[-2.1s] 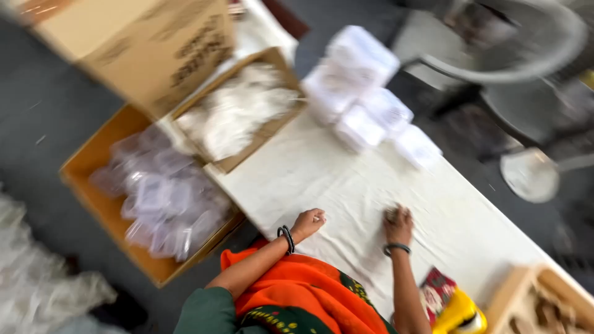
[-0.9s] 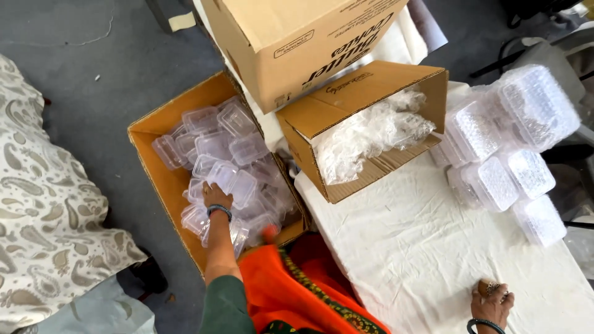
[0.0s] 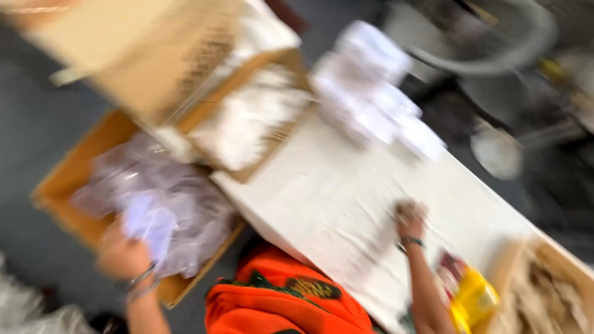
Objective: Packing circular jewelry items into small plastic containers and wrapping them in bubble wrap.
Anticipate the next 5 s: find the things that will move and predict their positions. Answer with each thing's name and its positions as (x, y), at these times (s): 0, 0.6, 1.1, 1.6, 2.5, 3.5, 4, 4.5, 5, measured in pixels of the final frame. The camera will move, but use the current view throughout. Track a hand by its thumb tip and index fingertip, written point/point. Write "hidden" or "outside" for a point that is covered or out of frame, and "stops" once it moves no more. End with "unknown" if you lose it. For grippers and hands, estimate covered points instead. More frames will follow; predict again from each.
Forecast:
clear hinged plastic container: (148, 225) (369, 205) (406, 232) (395, 217) (422, 228) (441, 232) (422, 221) (430, 226) (413, 225)
round carved wooden piece: (407, 209) (443, 225) stops
red floral cloth: (450, 274) (435, 288) (455, 280) (464, 281) (427, 235) (429, 233) (415, 236) (398, 250) (397, 260)
left hand: (128, 235)/(123, 218) (348, 196)/(349, 196) (385, 222)/(377, 213) (374, 217)/(369, 208) (396, 219)/(397, 213) (416, 218)/(416, 200) (411, 212)/(405, 192) (413, 220)/(412, 191) (404, 210)/(399, 189)
right hand: (399, 217)/(408, 199) (418, 285)/(451, 276) (448, 285)/(456, 275) (466, 285)/(474, 277) (394, 235)/(395, 223) (406, 227)/(407, 213) (395, 233)/(394, 225) (383, 241)/(383, 232) (386, 248)/(380, 236)

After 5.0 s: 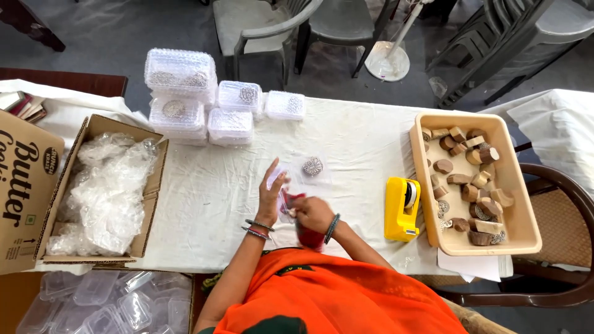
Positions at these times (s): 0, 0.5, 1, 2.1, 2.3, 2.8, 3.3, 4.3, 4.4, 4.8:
clear hinged plastic container: (295, 181) (295, 201) (291, 183) (292, 171) (295, 171) (294, 171) (309, 175) (310, 191) (313, 198) (321, 225)
red floral cloth: (304, 218) (317, 203) (321, 198) (345, 182) (311, 188) (311, 196) (333, 193) (320, 198) (322, 190) (302, 177)
left hand: (280, 175)/(274, 159) (284, 186)/(291, 168) (270, 174)/(274, 157) (291, 191)/(291, 184) (293, 190)/(293, 183) (295, 194)/(296, 184) (295, 191)/(300, 179) (284, 184)/(288, 179) (294, 186)/(298, 182) (308, 191)/(309, 192)
right hand: (300, 212)/(289, 206) (318, 183)/(313, 167) (328, 183)/(319, 176) (355, 171)/(357, 173) (302, 210)/(298, 196) (309, 210)/(304, 201) (341, 174)/(337, 165) (330, 203)/(321, 204) (334, 195)/(320, 196) (317, 181)/(313, 187)

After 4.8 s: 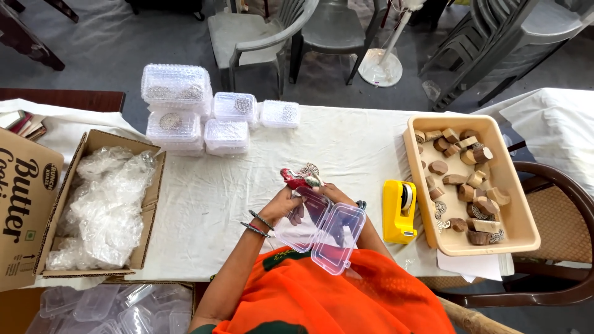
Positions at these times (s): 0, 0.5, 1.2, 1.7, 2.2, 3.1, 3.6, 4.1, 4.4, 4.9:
clear hinged plastic container: (320, 230) (305, 189) (307, 186) (279, 173) (307, 196) (304, 190) (313, 185) (301, 177) (296, 183) (291, 182)
red floral cloth: (301, 183) (324, 201) (334, 200) (311, 205) (333, 176) (314, 186) (341, 197) (312, 190) (313, 191) (351, 202)
left hand: (306, 197)/(308, 198) (286, 182)/(285, 169) (292, 173)/(301, 171) (268, 176)/(270, 169) (302, 185)/(306, 177) (306, 201)/(305, 186) (294, 192)/(283, 178) (294, 189)/(311, 188) (291, 193)/(311, 193) (274, 182)/(287, 174)
right hand: (315, 187)/(312, 193) (330, 208)/(325, 208) (337, 180)/(333, 177) (304, 221)/(305, 217) (317, 178)/(320, 167) (312, 189)/(308, 182) (342, 184)/(345, 178) (305, 213)/(304, 199) (312, 192)/(307, 181) (361, 185)/(363, 182)

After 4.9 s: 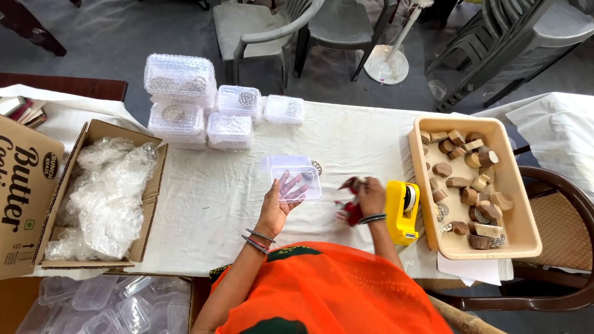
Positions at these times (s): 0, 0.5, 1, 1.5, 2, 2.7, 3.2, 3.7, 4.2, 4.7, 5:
clear hinged plastic container: (292, 179) (308, 183) (284, 187) (286, 181) (306, 179) stops
round carved wooden piece: (314, 168) (314, 168) (312, 169) (313, 174) (331, 172) (309, 189) (304, 188) stops
red floral cloth: (352, 199) (374, 201) stops
left hand: (275, 179)/(288, 171) (274, 182)/(290, 195) (268, 178)/(274, 180) (270, 172)/(276, 173) (290, 167)/(288, 163) (299, 209)/(289, 184) stops
right hand: (362, 184)/(364, 180) (328, 190)/(321, 178) (314, 172)/(312, 165) (316, 186)/(312, 163) (326, 185)/(338, 159) (306, 200)/(314, 177) (308, 199)/(311, 180) (413, 312)/(407, 302) outside (466, 213)/(468, 213) (328, 173)/(337, 156)

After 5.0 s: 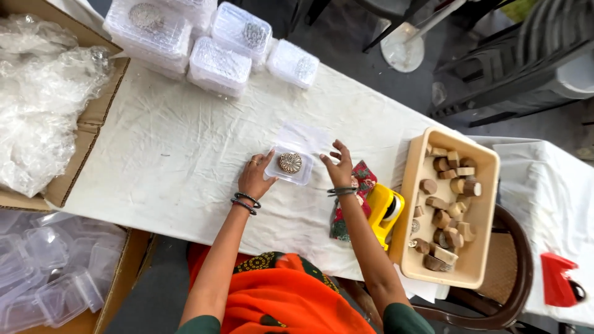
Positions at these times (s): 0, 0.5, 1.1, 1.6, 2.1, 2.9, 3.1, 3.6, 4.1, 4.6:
left hand: (277, 180)/(273, 149) (276, 181)/(273, 151) (276, 183)/(273, 151) (276, 183)/(272, 152) (275, 183)/(272, 152) (276, 181)/(259, 148) (276, 180)/(261, 146) (278, 176)/(274, 148) (277, 180)/(278, 139) (276, 179)/(278, 145)
right hand: (321, 155)/(336, 140) (296, 173)/(308, 163) (293, 175)/(303, 156) (283, 175)/(300, 160) (279, 171)/(300, 163) (318, 160)/(316, 160) (303, 174)/(314, 157) (297, 176)/(317, 151) (297, 187)/(312, 150) (298, 186)/(315, 151)

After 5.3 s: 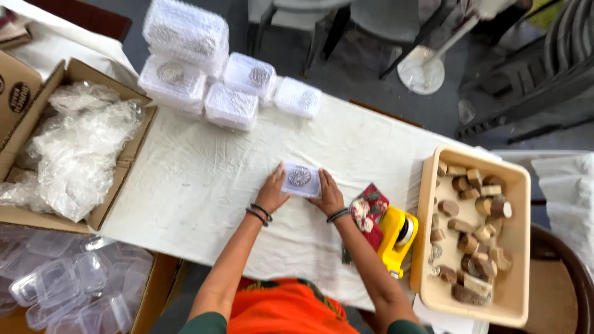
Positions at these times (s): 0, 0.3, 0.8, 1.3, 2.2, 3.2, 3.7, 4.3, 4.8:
clear hinged plastic container: (301, 179) (299, 179) (301, 164) (295, 161) stops
round carved wooden piece: (299, 176) (299, 177) (300, 162) (296, 160) stops
bubble wrap sheet: hidden hidden hidden hidden hidden (91, 140) (85, 152) (161, 177) (286, 206)
left hand: (291, 197)/(285, 169) (285, 194)/(280, 167) (223, 225)/(219, 215) (143, 185)/(138, 176) (143, 140)/(103, 121) (114, 149)/(86, 128) (74, 150)/(75, 144) (142, 147)/(127, 138) (141, 148)/(119, 133)
right hand: (307, 196)/(322, 164) (302, 201)/(320, 168) (298, 189)/(302, 165) (170, 158)/(156, 141) (186, 132)/(194, 97) (128, 114)/(123, 87) (106, 157)/(87, 139) (188, 153)/(195, 150) (318, 161)/(320, 164)

